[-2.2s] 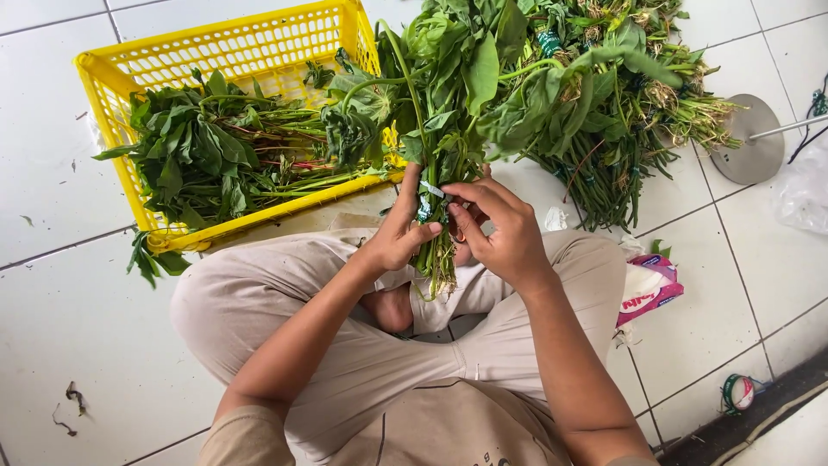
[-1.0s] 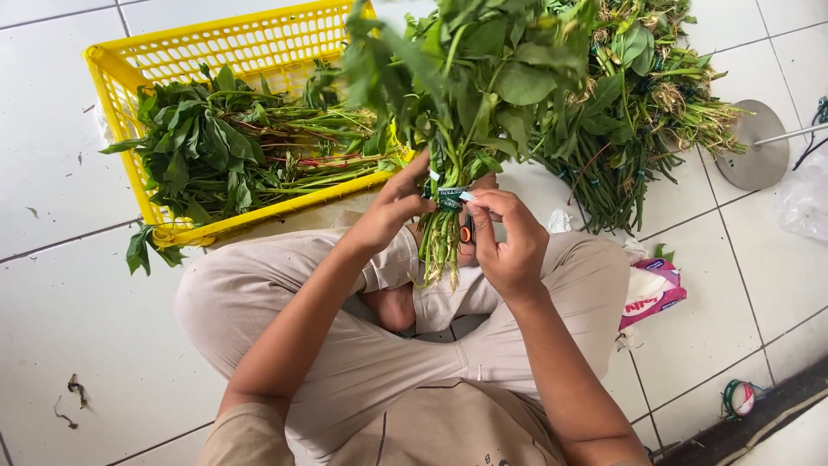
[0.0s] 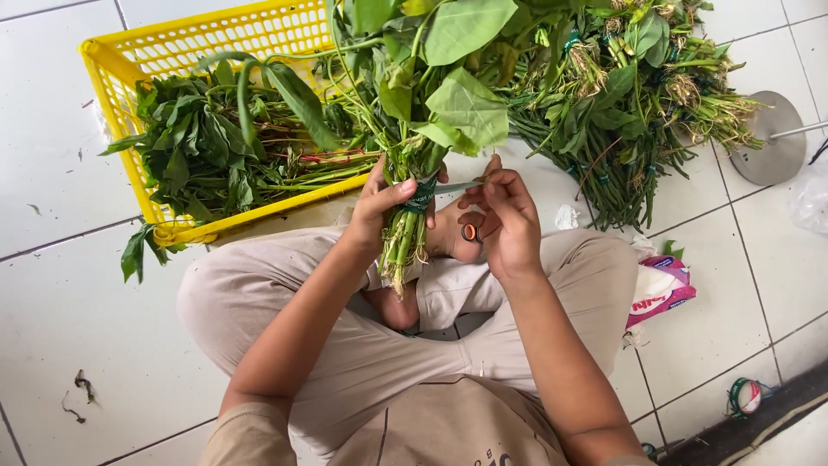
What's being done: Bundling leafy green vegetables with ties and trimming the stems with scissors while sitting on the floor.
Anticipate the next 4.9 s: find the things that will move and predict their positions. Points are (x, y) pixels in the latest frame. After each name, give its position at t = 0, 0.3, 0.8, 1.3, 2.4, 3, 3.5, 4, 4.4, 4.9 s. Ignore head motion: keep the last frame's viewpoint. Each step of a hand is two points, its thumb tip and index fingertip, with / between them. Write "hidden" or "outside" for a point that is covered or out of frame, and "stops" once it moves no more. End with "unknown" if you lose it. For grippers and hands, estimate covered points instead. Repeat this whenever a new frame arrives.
bunch of leafy greens: (420, 104) (429, 103) (442, 109) (472, 105) (475, 105) (474, 115) (493, 113) (490, 114) (481, 119) (483, 112)
green printed tape tie: (422, 194) (420, 197) (442, 195) (467, 192) (479, 206) (482, 204) (487, 215) (479, 219) hidden hidden
left hand: (410, 182)/(420, 153) (433, 193)/(424, 161) (442, 207)/(425, 153) (443, 198)/(445, 155) (471, 213)/(448, 187) (441, 183)/(448, 182) (434, 196)/(439, 190) (447, 185)/(451, 173) (442, 198)/(431, 174) (434, 180)/(427, 162)
right hand: (492, 185)/(491, 183) (514, 179)/(486, 171) (440, 211)/(438, 189) (443, 217)/(455, 176) (452, 220)/(477, 190) (469, 207)/(475, 193) (483, 227)/(471, 196) (472, 233)/(462, 196) (454, 237)/(493, 185) (437, 213)/(475, 174)

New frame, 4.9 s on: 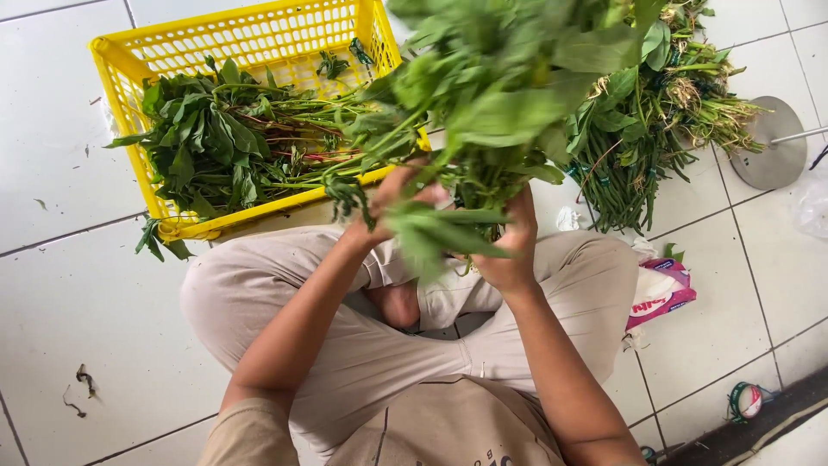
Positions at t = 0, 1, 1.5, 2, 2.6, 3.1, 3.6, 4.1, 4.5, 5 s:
bunch of leafy greens: (485, 116) (397, 106) (398, 106) (401, 106) (403, 103) (413, 104) (422, 111) (427, 107) (414, 108) (411, 108)
left hand: (436, 183)/(429, 165) (411, 197)/(424, 184) (416, 203)/(433, 163) (420, 200)/(442, 162) (414, 210)/(420, 188) (421, 210)/(425, 189) (438, 209)/(436, 182) (444, 206)/(439, 187) (447, 197)/(432, 185) (449, 199)/(433, 177)
right hand: (439, 216)/(476, 177) (465, 202)/(490, 190) (458, 204)/(468, 199) (465, 203)/(476, 206) (476, 204)/(475, 185) (452, 212)/(450, 204) stops

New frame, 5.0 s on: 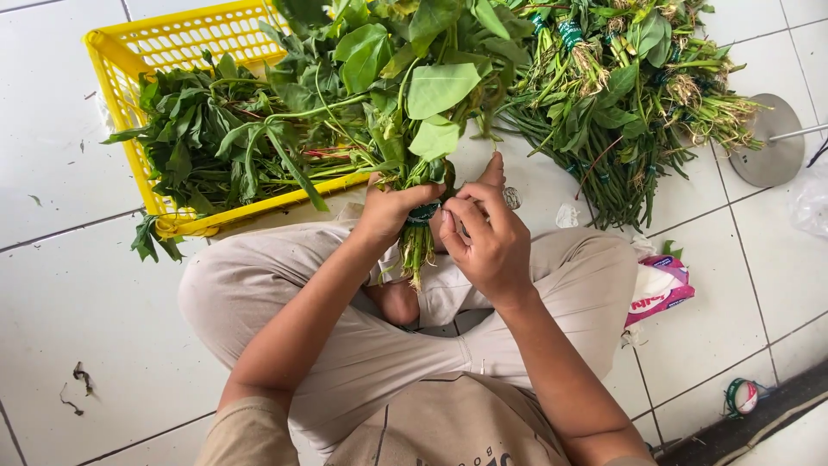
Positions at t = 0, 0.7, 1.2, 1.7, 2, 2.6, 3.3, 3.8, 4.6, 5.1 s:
bunch of leafy greens: (408, 104) (398, 105) (390, 104) (419, 112) (403, 104) (385, 104) (379, 101) (376, 101) (384, 103) (368, 108)
green printed tape tie: (422, 214) (421, 211) (421, 215) (424, 222) (426, 212) (428, 208) (431, 208) (433, 213) (446, 222) (444, 214)
left hand: (446, 195)/(431, 173) (447, 184)/(426, 161) (444, 185)/(421, 167) (454, 208)/(441, 169) (449, 196)/(431, 169) (454, 184)/(429, 162) (446, 192)/(436, 173) (438, 192)/(439, 180) (446, 202)/(440, 187) (422, 202)/(429, 182)
right hand: (451, 207)/(449, 206) (436, 223)/(446, 218) (438, 225)/(440, 227) (453, 212)/(452, 216) (443, 219)/(443, 227) (440, 222)/(445, 220) (455, 216)/(448, 206) (441, 212)/(450, 217) (439, 223)/(449, 218) (437, 235)/(443, 224)

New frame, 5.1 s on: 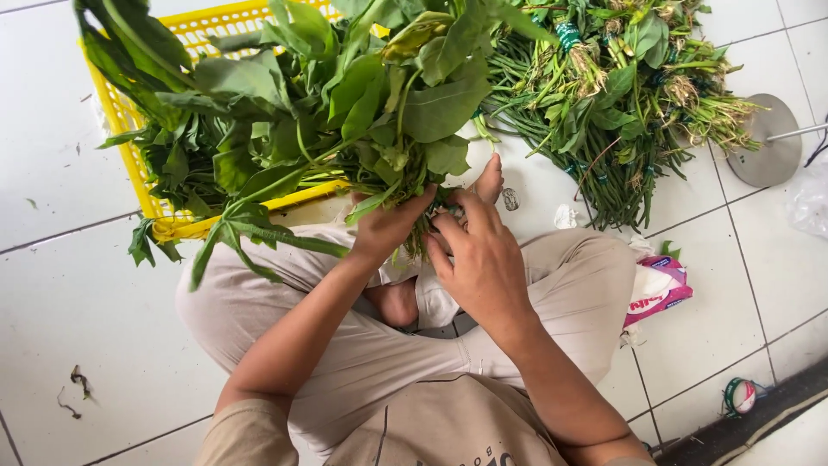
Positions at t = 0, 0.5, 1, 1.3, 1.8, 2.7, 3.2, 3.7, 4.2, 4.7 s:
bunch of leafy greens: (362, 110) (354, 111) (366, 105) (364, 106) (368, 104) (413, 107) (405, 109) (402, 110) (372, 108) (395, 98)
green printed tape tie: (440, 215) (432, 235) (434, 227) (432, 228) (430, 220) (437, 222) (438, 231) (435, 233) (441, 224) (446, 216)
left hand: (418, 204)/(426, 183) (405, 187)/(427, 175) (427, 193)/(417, 173) (429, 187)/(423, 171) (395, 188)/(432, 176) (444, 219)/(444, 186) (441, 195)/(435, 176) (430, 191)/(433, 195) (433, 193)/(435, 180) (400, 185)/(432, 170)
right hand: (431, 237)/(438, 226) (415, 250)/(432, 214) (426, 236)/(429, 196) (442, 218)/(431, 207) (430, 220)/(435, 216) (452, 217)/(453, 216) (443, 232)/(447, 232) (445, 230)/(440, 226) (441, 228)/(440, 222) (464, 224)/(464, 216)

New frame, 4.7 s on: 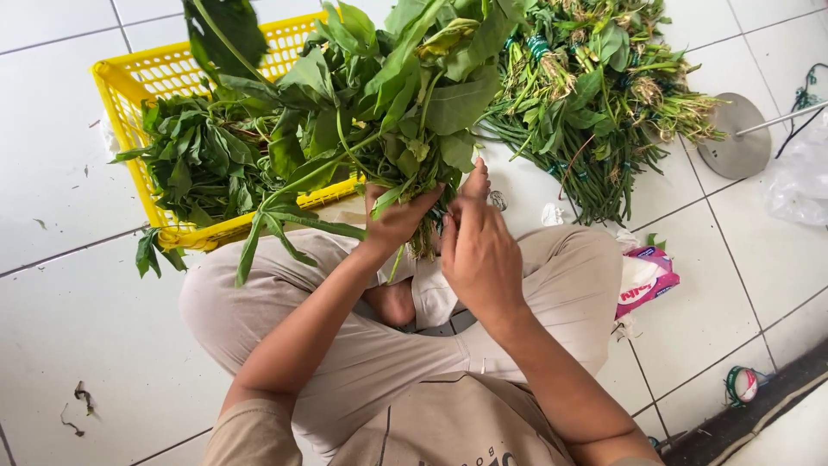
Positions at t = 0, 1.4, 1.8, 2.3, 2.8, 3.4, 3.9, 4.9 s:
bunch of leafy greens: (388, 110) (349, 102) (336, 90) (355, 108) (362, 110) (373, 108) (372, 108) (378, 113)
green printed tape tie: (439, 215) (432, 218) (401, 183) (416, 175) (411, 184) (405, 185) (406, 187) (407, 194)
left hand: (395, 191)/(426, 176) (415, 170)/(406, 146) (375, 157)/(372, 140) (404, 167)/(393, 152) (403, 154)/(386, 142) (409, 157)/(401, 151) (410, 155)/(398, 144) (410, 162)/(392, 142)
right hand: (453, 217)/(453, 209) (450, 236)/(448, 222) (436, 184)/(422, 167) (425, 182)/(427, 151) (419, 173)/(418, 172) (416, 174)/(418, 173) (421, 179)/(417, 181) (405, 190)/(417, 189)

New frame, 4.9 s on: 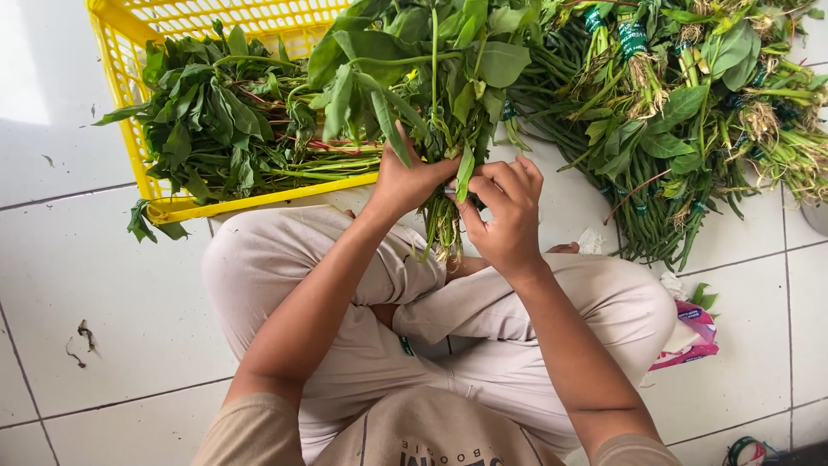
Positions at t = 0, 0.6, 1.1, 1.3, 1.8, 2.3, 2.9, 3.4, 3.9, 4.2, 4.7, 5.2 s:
bunch of leafy greens: (433, 91) (434, 95) (348, 64) (333, 63) (432, 89) (462, 93) (456, 90) (421, 86) (366, 84) (381, 80) (438, 104) (465, 118)
green printed tape tie: (450, 193) (464, 206) (475, 205) (504, 252) hidden hidden hidden hidden hidden hidden hidden hidden
left hand: (460, 155)/(443, 126) (476, 135)/(429, 135) (388, 90)/(376, 79) (382, 73)/(362, 71) (478, 140)/(461, 126) (480, 180)/(452, 175) (496, 170)/(468, 148) (489, 145)/(451, 170) (452, 102)/(428, 149) (446, 128)/(427, 149) (469, 181)/(466, 168) (501, 194)/(479, 198)
right hand: (448, 190)/(462, 193) (485, 218)/(480, 218) (522, 225)/(511, 248) (524, 203)/(517, 247) (496, 184)/(483, 166) (476, 182)/(495, 172) (487, 179)/(503, 169) (484, 173)/(497, 178) (424, 239)/(420, 213) (452, 208)/(457, 191) (498, 207)/(483, 179) (505, 212)/(482, 208)

